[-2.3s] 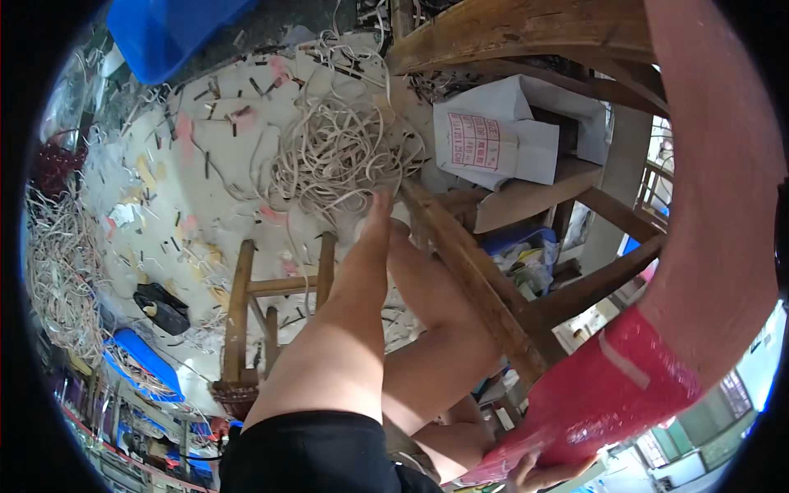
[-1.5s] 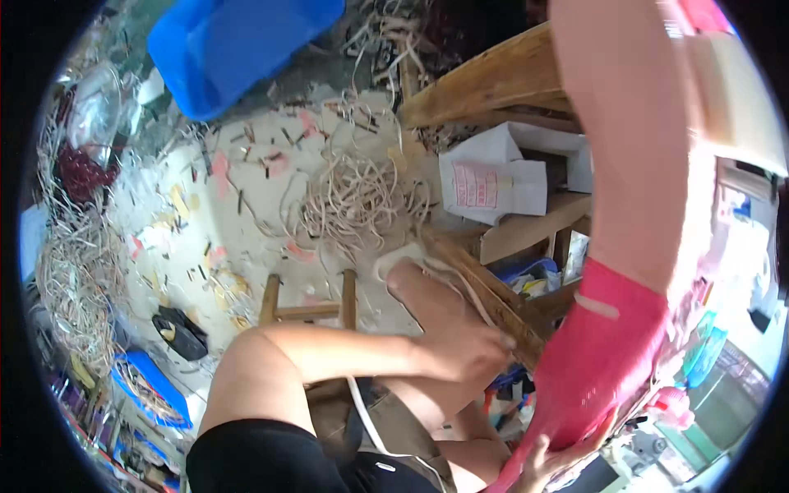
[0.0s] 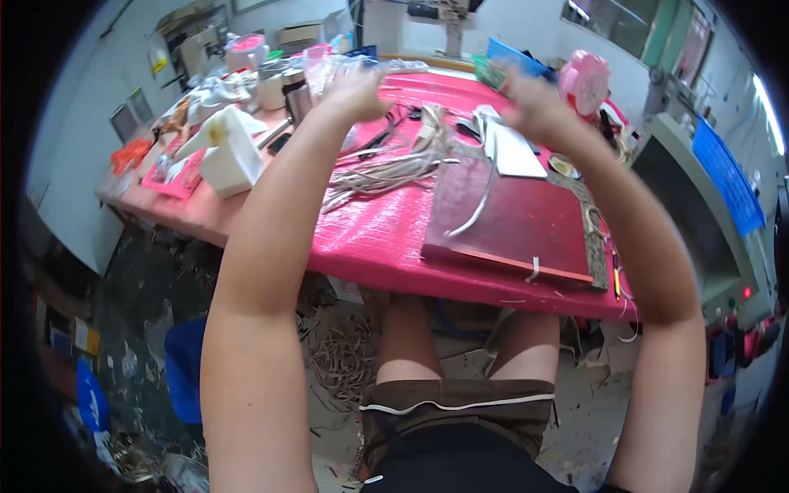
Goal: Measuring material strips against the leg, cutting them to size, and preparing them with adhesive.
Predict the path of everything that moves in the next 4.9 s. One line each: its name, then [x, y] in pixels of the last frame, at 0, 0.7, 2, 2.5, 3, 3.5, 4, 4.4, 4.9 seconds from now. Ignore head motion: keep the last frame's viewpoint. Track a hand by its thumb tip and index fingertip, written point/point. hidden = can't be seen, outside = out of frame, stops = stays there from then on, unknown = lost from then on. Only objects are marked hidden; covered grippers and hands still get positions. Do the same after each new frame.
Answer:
long beige material strip: [456, 403] [448, 403] [564, 336] [455, 327] [394, 341] [356, 386] [409, 344] [424, 379] [455, 308]
left hand: [389, 100]/[373, 79] [435, 407]/[438, 397] [551, 325]/[540, 311] [320, 317]/[314, 320] [242, 314]/[234, 327] [188, 289]/[197, 299] [370, 311]/[356, 339] [408, 355]/[386, 342] [320, 304]/[312, 314]
right hand: [504, 114]/[492, 73] [459, 410]/[464, 404] [633, 315]/[597, 291] unknown

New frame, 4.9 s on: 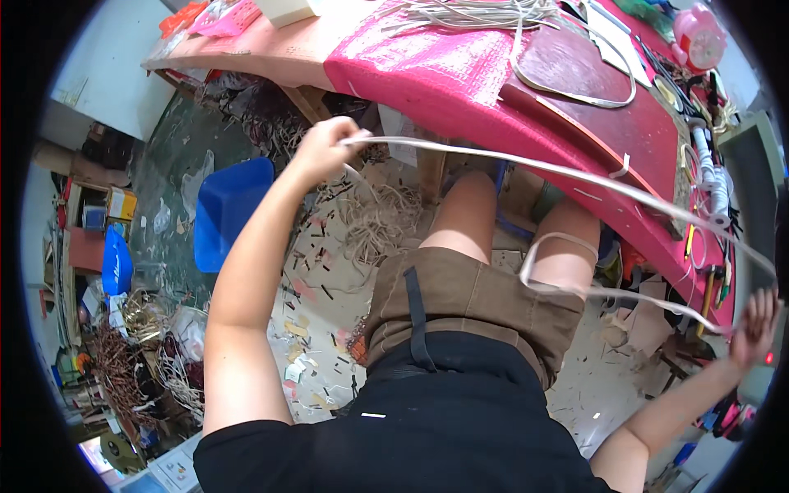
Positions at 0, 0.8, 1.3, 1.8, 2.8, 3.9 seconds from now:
long beige material strip: [530, 163] [530, 253] [657, 299] [591, 266] [617, 273] [658, 293]
length of white adhesive tape: [697, 256] [697, 256] [697, 256] [697, 268] [685, 267] [703, 289]
left hand: [363, 137]/[351, 149] [518, 213]/[509, 205] [640, 278]/[619, 294] [583, 254]/[572, 262] [674, 251]/[672, 248] [687, 275]/[697, 276]
right hand: [772, 307]/[771, 283] [690, 351]/[701, 336] [666, 331]/[663, 326] [687, 286]/[688, 287] [686, 336]/[689, 320] [726, 287]/[728, 289]

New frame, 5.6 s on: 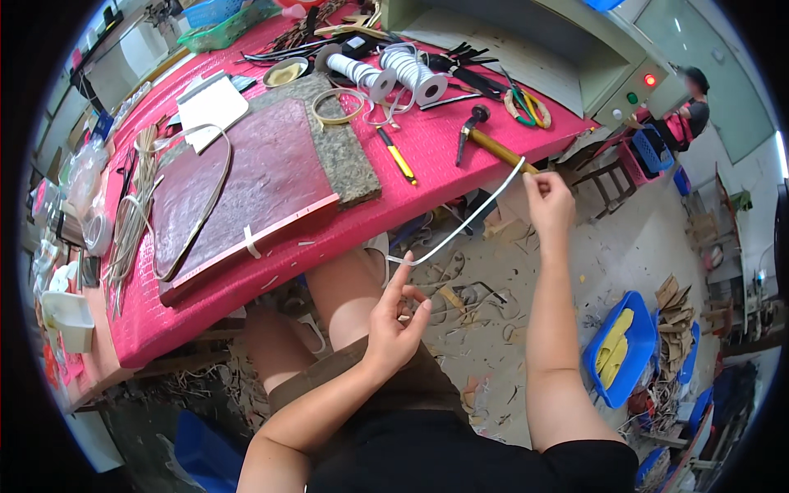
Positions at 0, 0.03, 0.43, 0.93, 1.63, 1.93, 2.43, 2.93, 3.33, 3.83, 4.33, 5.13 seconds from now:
long beige material strip: [385, 271] [384, 273] [377, 279] [384, 323] [351, 289] [342, 295] [338, 308] [332, 315] [332, 314] [331, 314] [360, 304] [355, 306]
length of white adhesive tape: [469, 221] [468, 218] [458, 212] [470, 203] [441, 213] [437, 218] [435, 223] [428, 227] [429, 227] [428, 227] [455, 223] [454, 222]
left hand: [425, 303]/[404, 255] [426, 306]/[403, 257] [424, 312]/[397, 259] [403, 308]/[379, 264] [327, 282]/[331, 282] [340, 289]/[335, 284] [330, 311]/[331, 303] [335, 325]/[331, 306] [329, 316]/[331, 306] [332, 317]/[330, 307] [354, 306]/[353, 294] [345, 308]/[343, 298]
right hand: [524, 178]/[532, 176] [530, 176]/[538, 174] [518, 173]/[520, 154] [396, 271]/[400, 268] [362, 261]/[370, 259] [355, 285]/[360, 283] [355, 296]/[361, 291] [344, 299]/[352, 295] [344, 302]/[351, 298] [344, 303]/[348, 297] [374, 296]/[380, 290] [367, 293]/[373, 279]

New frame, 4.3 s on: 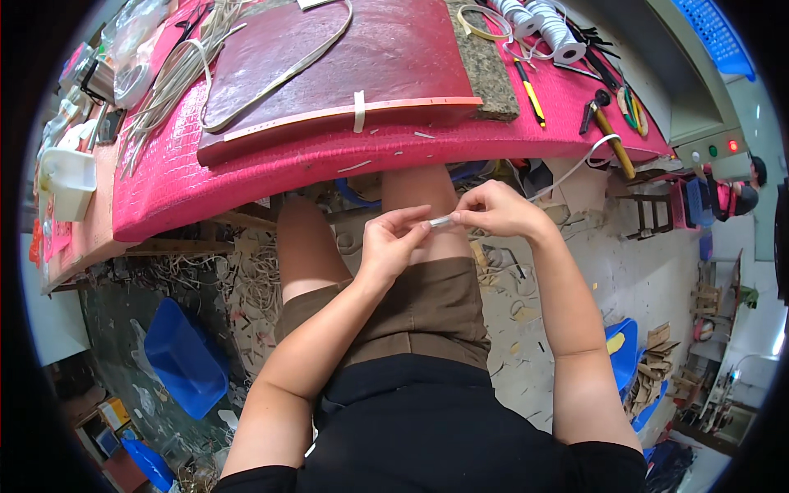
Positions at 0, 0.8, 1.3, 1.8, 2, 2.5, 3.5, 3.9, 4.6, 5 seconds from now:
long beige material strip: [434, 224] [423, 225] [434, 221] [428, 223] [426, 225] [385, 228] [300, 267] [403, 227] [347, 241] [306, 264]
length of white adhesive tape: [561, 180] [555, 179] [563, 177] [558, 177] [557, 173] [551, 172] [543, 173] stops
left hand: [428, 224]/[428, 212] [415, 224]/[412, 213] [429, 221]/[419, 210] [425, 223]/[415, 210] [415, 226]/[405, 214] [346, 234]/[337, 220] [159, 322]/[154, 322] [407, 207]/[397, 229] [258, 268]/[254, 272] [183, 315]/[180, 320]
right hand: [456, 220]/[458, 216] [442, 216]/[450, 204] [464, 234]/[477, 205] [450, 222]/[453, 216] [450, 221]/[454, 217] [450, 218]/[455, 216] [446, 216]/[450, 215] stops

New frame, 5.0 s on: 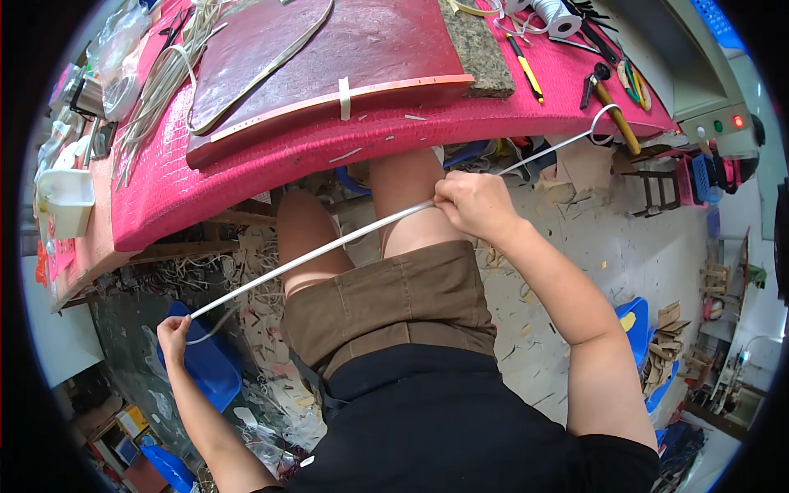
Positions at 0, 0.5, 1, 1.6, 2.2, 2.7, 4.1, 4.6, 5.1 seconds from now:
long beige material strip: [308, 256] [403, 214] [393, 215] [326, 245] [379, 230] [408, 212] [470, 186] [442, 201] [429, 205]
length of white adhesive tape: [545, 153] [548, 150] [548, 152] [546, 151] [548, 152] [549, 149] [561, 167] [553, 195] [520, 178]
left hand: [190, 315]/[188, 321] [389, 203]/[380, 210] [355, 232]/[341, 238] [217, 296]/[213, 302] [338, 218]/[330, 223] [383, 221]/[367, 229] [438, 194]/[428, 194] [396, 206]/[391, 207] [386, 215]/[382, 215]

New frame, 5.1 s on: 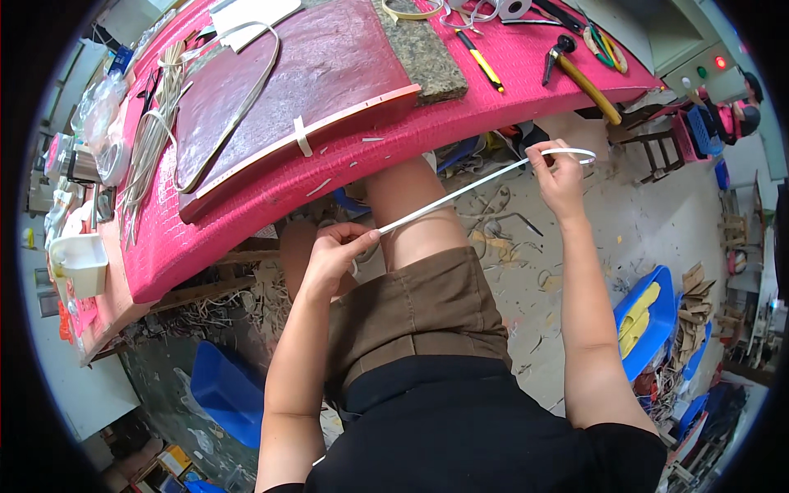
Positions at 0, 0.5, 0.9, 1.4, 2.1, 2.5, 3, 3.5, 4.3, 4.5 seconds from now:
long beige material strip: [413, 217] [414, 218] [411, 220] [400, 223] [396, 228] [385, 234] [381, 237] [390, 229] [440, 215] [440, 221]
length of white adhesive tape: [499, 173] [495, 173] [494, 178] [484, 181] [479, 190] [486, 177] [481, 177] [469, 185] [496, 185] [507, 196]
left hand: [374, 234]/[372, 234] [377, 237]/[374, 237] [370, 242]/[368, 242] [354, 247]/[353, 248] [338, 257]/[336, 259] [320, 267]/[318, 269] [312, 274]/[311, 277] [336, 262]/[329, 250] [455, 213]/[448, 216] [455, 212]/[450, 215]
right hand: [532, 151]/[536, 154] [523, 152]/[531, 155] [521, 158]/[529, 161] [502, 165]/[514, 165] [486, 180]/[497, 179] [465, 188]/[478, 189] [453, 195]/[465, 194] [444, 193]/[450, 196] [471, 208]/[474, 200] [480, 225]/[485, 217]

